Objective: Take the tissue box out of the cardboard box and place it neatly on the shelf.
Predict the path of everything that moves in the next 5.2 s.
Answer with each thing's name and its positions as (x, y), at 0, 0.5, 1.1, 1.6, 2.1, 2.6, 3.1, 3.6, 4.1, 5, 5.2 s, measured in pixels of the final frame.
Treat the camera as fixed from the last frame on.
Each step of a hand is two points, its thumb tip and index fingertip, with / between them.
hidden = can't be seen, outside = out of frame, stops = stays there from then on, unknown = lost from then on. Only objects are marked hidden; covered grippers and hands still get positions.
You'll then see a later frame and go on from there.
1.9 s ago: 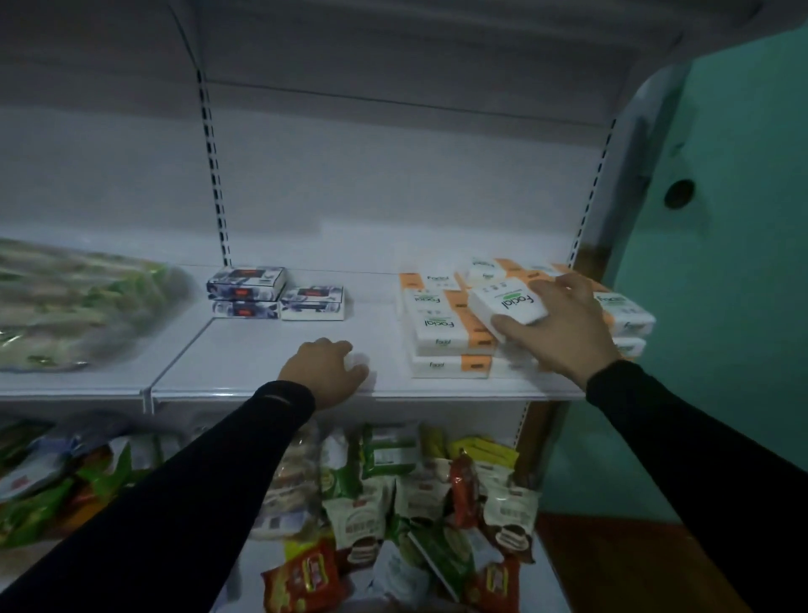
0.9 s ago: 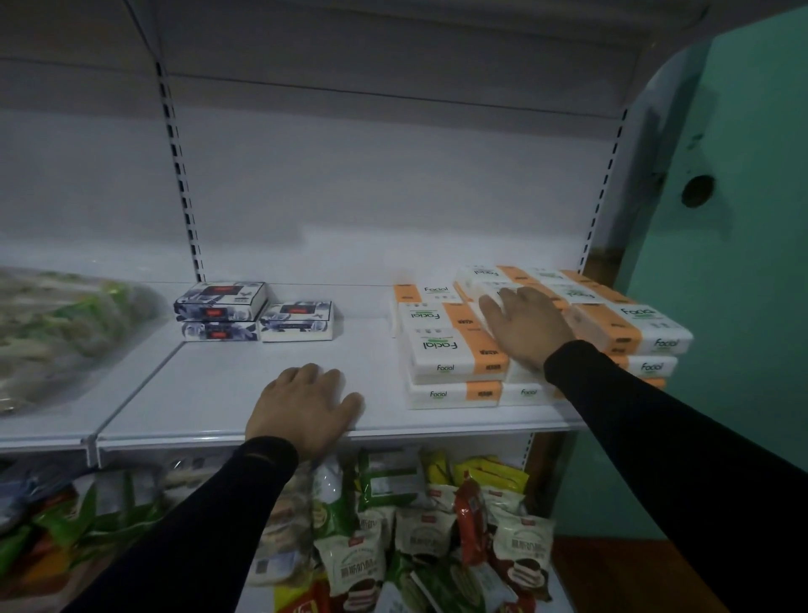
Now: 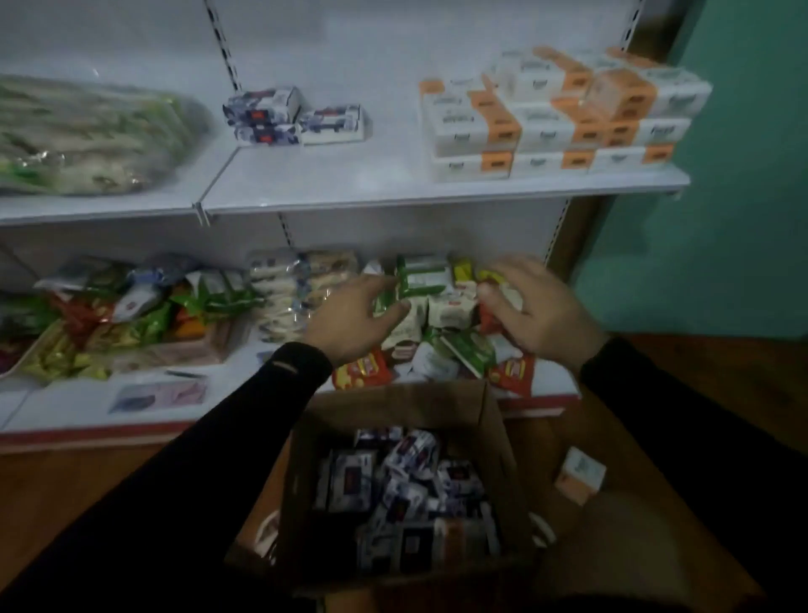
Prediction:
white and orange tissue pack: (462, 541) (462, 541) (448, 517) (432, 353) (484, 183) (556, 94) (551, 95) (558, 98) stops
left hand: (407, 300)/(396, 278) (425, 489)/(422, 474) (437, 514)/(431, 510) (405, 351)/(406, 348) (417, 167)/(422, 183) (380, 181)/(369, 188) (381, 180)/(371, 184) (381, 185)/(374, 181) (383, 180)/(370, 177) (408, 222)/(395, 208) (395, 329)/(392, 317)
right hand: (479, 288)/(486, 275) (441, 505)/(440, 493) (446, 510)/(444, 502) (423, 395)/(444, 336) (468, 233)/(500, 165) (527, 98)/(567, 84) (526, 102)/(550, 88) (578, 75)/(617, 66) (585, 84)/(626, 94) (584, 259)/(606, 227) (500, 362)/(520, 339)

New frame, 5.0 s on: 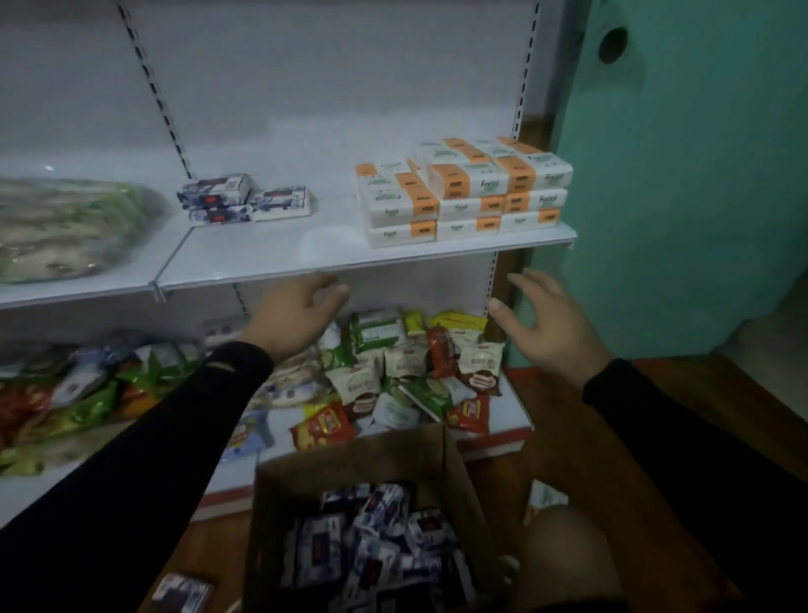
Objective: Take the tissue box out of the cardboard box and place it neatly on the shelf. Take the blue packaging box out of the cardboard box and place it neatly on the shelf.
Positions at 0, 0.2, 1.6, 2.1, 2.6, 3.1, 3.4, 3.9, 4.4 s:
blue and white small box: hidden hidden (382, 466) (324, 326) (219, 256) (207, 229) stops
left hand: (347, 285)/(338, 274) (344, 378)/(342, 369) (352, 471)/(359, 455) (316, 352)/(314, 307) (202, 273)/(203, 246) (221, 233)/(217, 227) (228, 231)/(224, 222) (218, 249)/(207, 234) (332, 453)/(329, 443)
right hand: (493, 304)/(509, 276) (439, 397)/(457, 376) (400, 439)/(400, 460) (338, 314)/(343, 305) (290, 242)/(300, 227) (290, 253)/(307, 232) (289, 252)/(306, 232) (297, 249)/(317, 252) (369, 464)/(375, 451)

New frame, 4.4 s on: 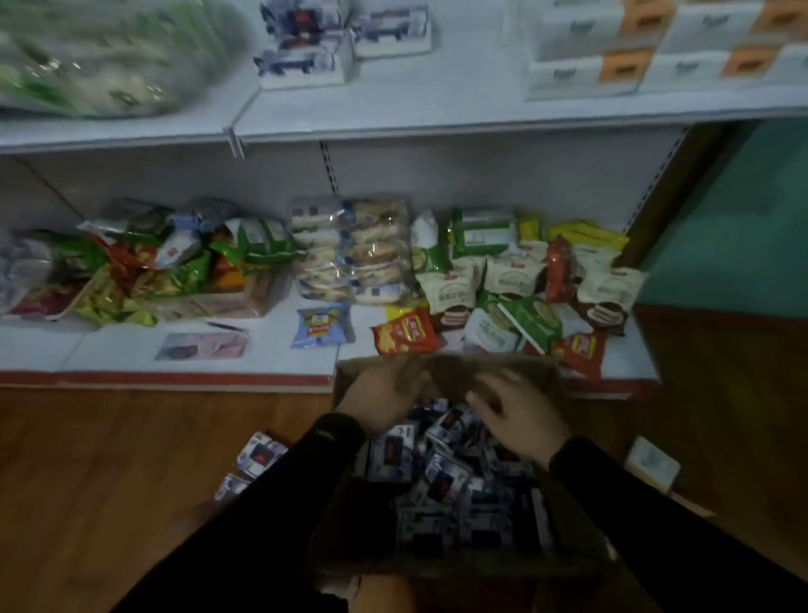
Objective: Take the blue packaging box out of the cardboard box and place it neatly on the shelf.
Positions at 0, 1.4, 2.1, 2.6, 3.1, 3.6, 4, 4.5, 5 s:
blue and white small box: hidden (446, 281) (289, 90) (290, 78) (272, 81) stops
blue and white small box: hidden hidden hidden hidden hidden (455, 424) (455, 424) (466, 433) (463, 306)
left hand: (427, 373)/(423, 358) (430, 256)/(417, 224) (281, 118)/(282, 77) (287, 87)/(286, 73) (292, 105)/(278, 68) (435, 370)/(427, 356) (443, 431)/(432, 420) (460, 442)/(461, 438) (439, 341)/(445, 285)
right hand: (469, 393)/(473, 377) (470, 286)/(473, 277) (391, 51)/(409, 46) (405, 102)/(425, 80) (401, 100)/(418, 80) (478, 380)/(484, 371) (476, 421)/(483, 413) (476, 413)/(478, 415) (482, 308)/(491, 304)

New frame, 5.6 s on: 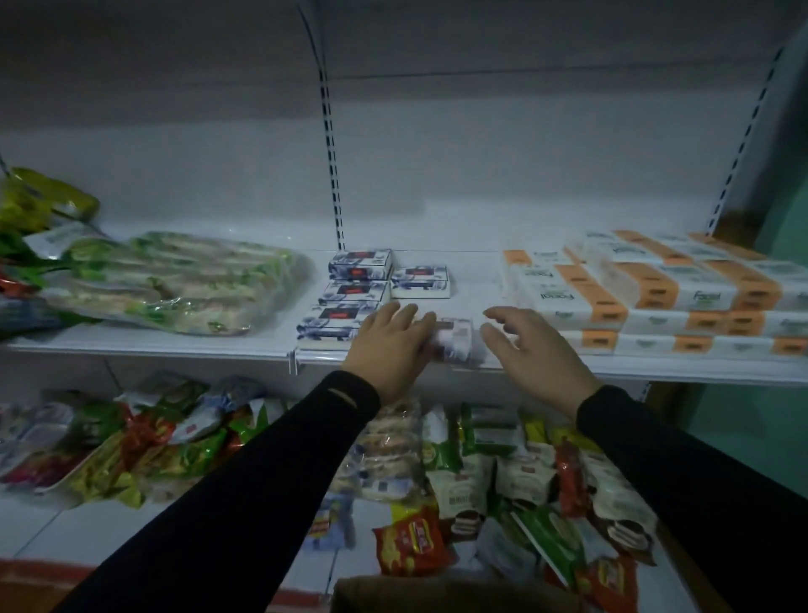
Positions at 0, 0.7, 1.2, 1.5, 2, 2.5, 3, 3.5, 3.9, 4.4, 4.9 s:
blue and white small box: (442, 339) (425, 303) (427, 301) (421, 299) stops
blue and white small box: outside outside outside outside outside outside outside (455, 456) (453, 333) (421, 323) (422, 326)
left hand: (431, 349)/(432, 319) (438, 310)/(427, 290) (437, 299)/(426, 293) (441, 312)/(431, 291) (420, 608)/(409, 579) outside outside (453, 506)/(449, 440) (434, 362)/(446, 322) (442, 341)/(429, 320) (443, 350)/(423, 322)
right hand: (485, 324)/(481, 312) (440, 348)/(456, 322) (436, 350)/(456, 322) (443, 366)/(459, 339) outside/(490, 589) outside outside (472, 453)/(492, 443) (492, 314)/(506, 325) (530, 287)/(545, 309) (523, 302)/(533, 283)

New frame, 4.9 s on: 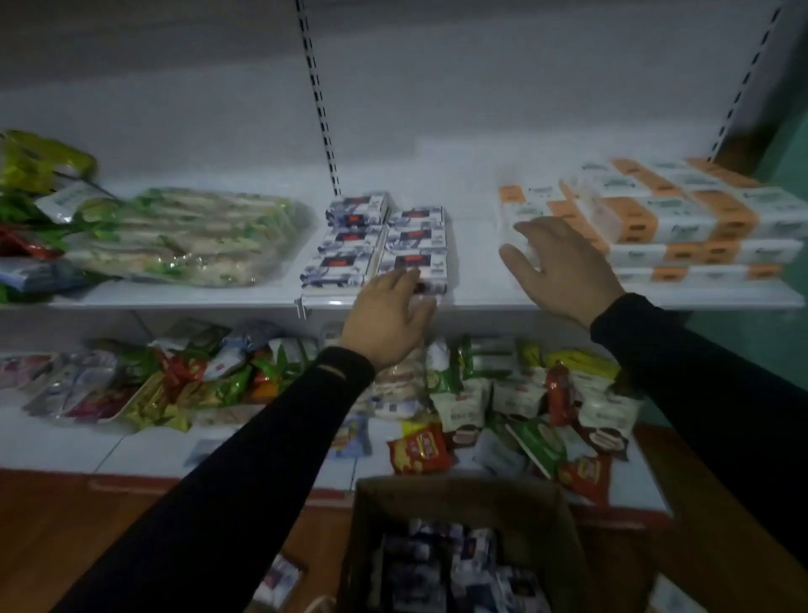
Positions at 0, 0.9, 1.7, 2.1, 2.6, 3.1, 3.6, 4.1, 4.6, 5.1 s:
blue and white small box: hidden hidden (450, 578) (458, 418) (384, 269) (354, 233) (353, 229) (351, 230) (349, 226) (344, 230)
left hand: (431, 297)/(414, 270) (427, 606)/(414, 584) (435, 553)/(431, 538) (443, 430)/(434, 374) (369, 286)/(378, 252) (362, 247)/(354, 221) (358, 233)/(359, 222) (369, 240)/(361, 238) (367, 227)/(356, 214) (411, 393)/(402, 354)
right hand: (505, 249)/(518, 228) (463, 610)/(469, 602) (462, 557)/(466, 541) (476, 408)/(478, 405) (454, 251)/(462, 256) (490, 242)/(516, 220) (490, 245)/(515, 224) (488, 245)/(515, 226) (488, 236)/(516, 211) (498, 402)/(510, 358)

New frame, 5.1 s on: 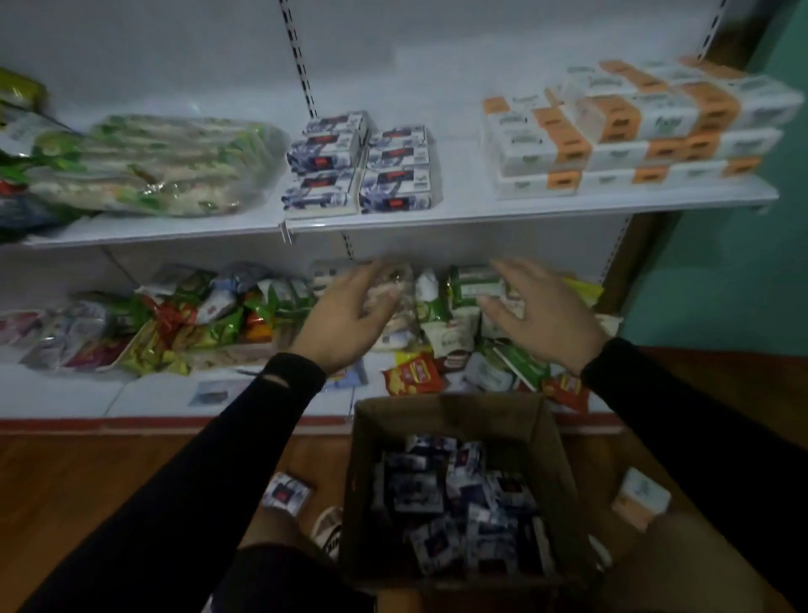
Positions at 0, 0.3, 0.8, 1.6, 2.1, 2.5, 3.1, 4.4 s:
blue and white small box: (466, 460) (466, 460) (467, 457) (469, 447) (453, 283) (353, 147) (315, 168) (314, 181)
left hand: (398, 291)/(388, 258) (432, 408)/(426, 388) (462, 478)/(451, 462) (454, 448)/(452, 429) (435, 303)/(451, 262) (347, 169)/(351, 134) (324, 188)/(315, 172) (423, 396)/(414, 378)
right hand: (481, 294)/(492, 258) (487, 408)/(491, 386) (470, 460)/(485, 475) (486, 439)/(486, 439) (486, 253)/(472, 264) (506, 133)/(510, 125) (488, 165)/(505, 139) (473, 389)/(477, 365)

